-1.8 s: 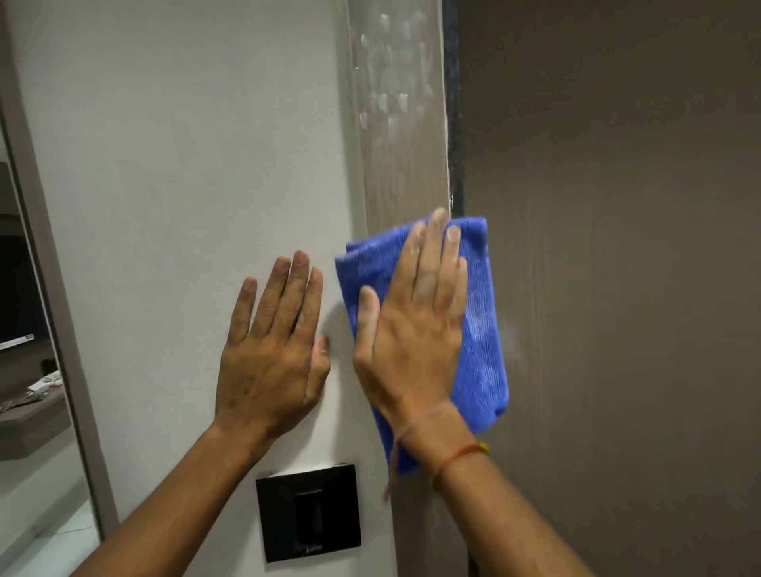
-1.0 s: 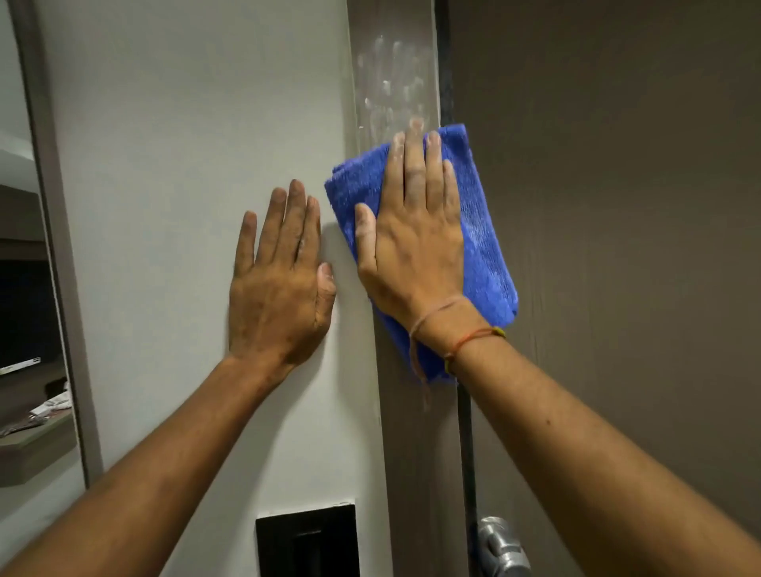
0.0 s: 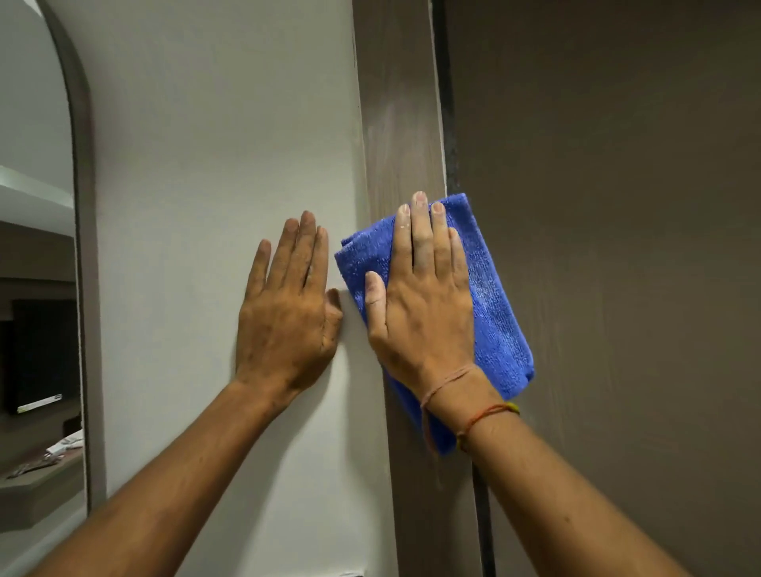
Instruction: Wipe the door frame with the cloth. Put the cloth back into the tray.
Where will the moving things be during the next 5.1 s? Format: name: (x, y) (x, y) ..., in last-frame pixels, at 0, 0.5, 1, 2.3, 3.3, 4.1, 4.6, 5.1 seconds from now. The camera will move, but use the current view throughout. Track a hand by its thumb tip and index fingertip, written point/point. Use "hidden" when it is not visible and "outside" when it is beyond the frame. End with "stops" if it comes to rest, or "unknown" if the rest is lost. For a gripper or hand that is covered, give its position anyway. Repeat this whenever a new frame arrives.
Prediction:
blue microfiber cloth: (436, 315) (429, 334) (423, 227) (433, 344) (431, 256) (454, 422) outside hidden
left hand: (331, 289)/(315, 230) (323, 297)/(311, 240) (322, 300)/(311, 243) (317, 303)/(309, 245) (318, 303)/(309, 245) (319, 314)/(311, 256) unknown
right hand: (375, 273)/(412, 207) (367, 285)/(408, 222) (369, 179)/(409, 120) (361, 305)/(417, 239) (363, 210)/(420, 145) (396, 389)/(430, 309) outside unknown

